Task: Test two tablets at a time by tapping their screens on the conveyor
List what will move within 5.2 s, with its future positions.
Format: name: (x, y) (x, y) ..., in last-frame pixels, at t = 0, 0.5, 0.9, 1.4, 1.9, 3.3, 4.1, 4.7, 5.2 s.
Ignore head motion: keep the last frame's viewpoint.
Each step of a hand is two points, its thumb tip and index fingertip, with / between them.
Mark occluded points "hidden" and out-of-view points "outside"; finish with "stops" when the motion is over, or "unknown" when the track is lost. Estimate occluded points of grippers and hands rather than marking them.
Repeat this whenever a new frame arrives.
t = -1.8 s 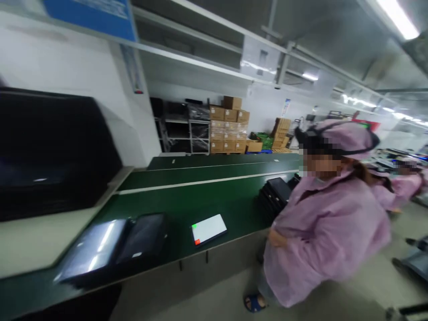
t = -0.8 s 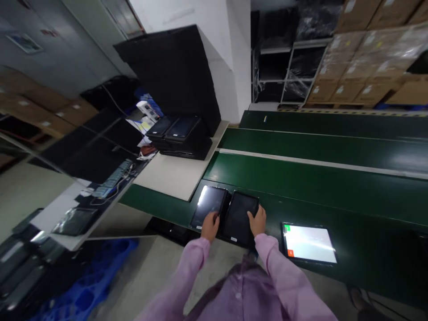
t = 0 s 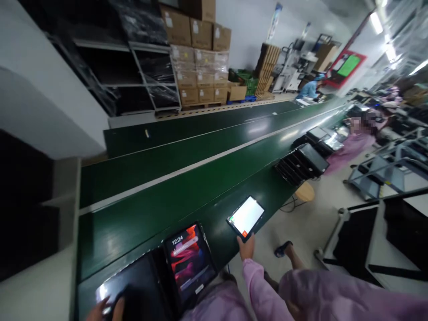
right hand: (240, 233)/(250, 230) (231, 233)/(241, 226) (210, 274)/(215, 250) (208, 262)/(215, 242) (212, 275)/(218, 250) (204, 265)/(211, 257) (195, 279)/(200, 285) (199, 276)/(204, 276) (198, 271)/(204, 269)

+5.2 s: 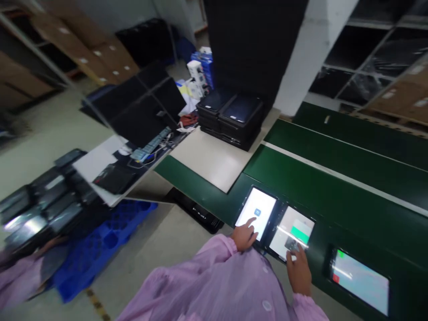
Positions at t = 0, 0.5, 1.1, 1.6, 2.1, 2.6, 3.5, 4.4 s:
left hand: (257, 235)/(253, 236) (276, 242)/(272, 242) (292, 245)/(288, 244) (287, 241)/(280, 243) (270, 242)/(266, 245) (277, 245)/(273, 245) (260, 226)/(255, 230) (253, 221)/(251, 225)
right hand: (289, 253)/(288, 256) (290, 254)/(288, 260) (298, 248)/(294, 251) (296, 250)/(293, 249) (283, 251)/(278, 253) (292, 248)/(287, 251) (286, 242)/(283, 248) (267, 227)/(264, 230)

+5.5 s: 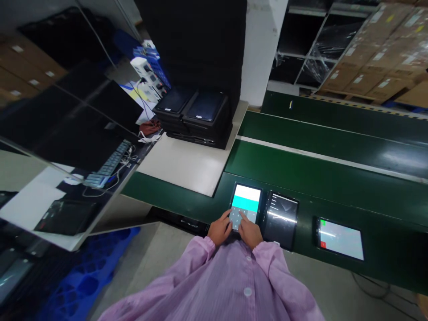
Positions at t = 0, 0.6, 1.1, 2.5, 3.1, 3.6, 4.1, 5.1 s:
left hand: (231, 223)/(232, 226) (231, 220)/(230, 224) (229, 216)/(229, 213) (248, 226)/(255, 216) (250, 227)/(256, 216) (250, 228)/(256, 217) (231, 223)/(233, 210) (251, 218)/(253, 206)
right hand: (241, 225)/(240, 228) (251, 217)/(250, 221) (267, 216)/(265, 220) (291, 238)/(292, 235) stops

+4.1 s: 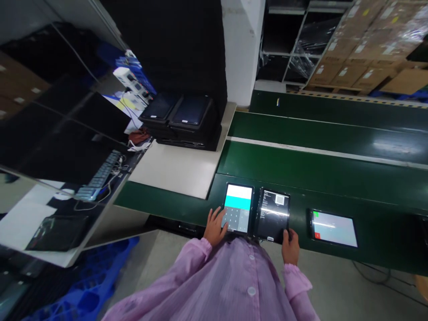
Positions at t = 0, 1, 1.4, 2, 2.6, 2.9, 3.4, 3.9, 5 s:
left hand: (225, 223)/(227, 210) (244, 216)/(246, 204) (229, 203)/(225, 194) (228, 191)/(225, 194) (222, 204)/(222, 205) (222, 206)/(222, 206) (225, 207)/(223, 206) (230, 199)/(229, 191) (229, 207)/(228, 197)
right hand: (285, 230)/(287, 228) (285, 230)/(287, 229) (287, 231)/(287, 229) (289, 231)/(287, 230) (289, 231)/(287, 230) (289, 231)/(287, 230) (282, 227)/(286, 229) (274, 215)/(280, 208) (266, 213)/(269, 203)

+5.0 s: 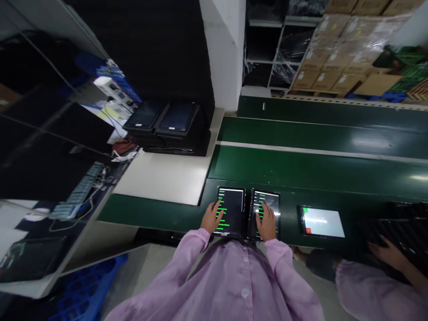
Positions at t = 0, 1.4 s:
black tablet with a small white label: (229, 212) (262, 214)
left hand: (222, 211)/(220, 201) (251, 215)/(244, 208)
right hand: (258, 213)/(261, 203) (271, 217)/(277, 210)

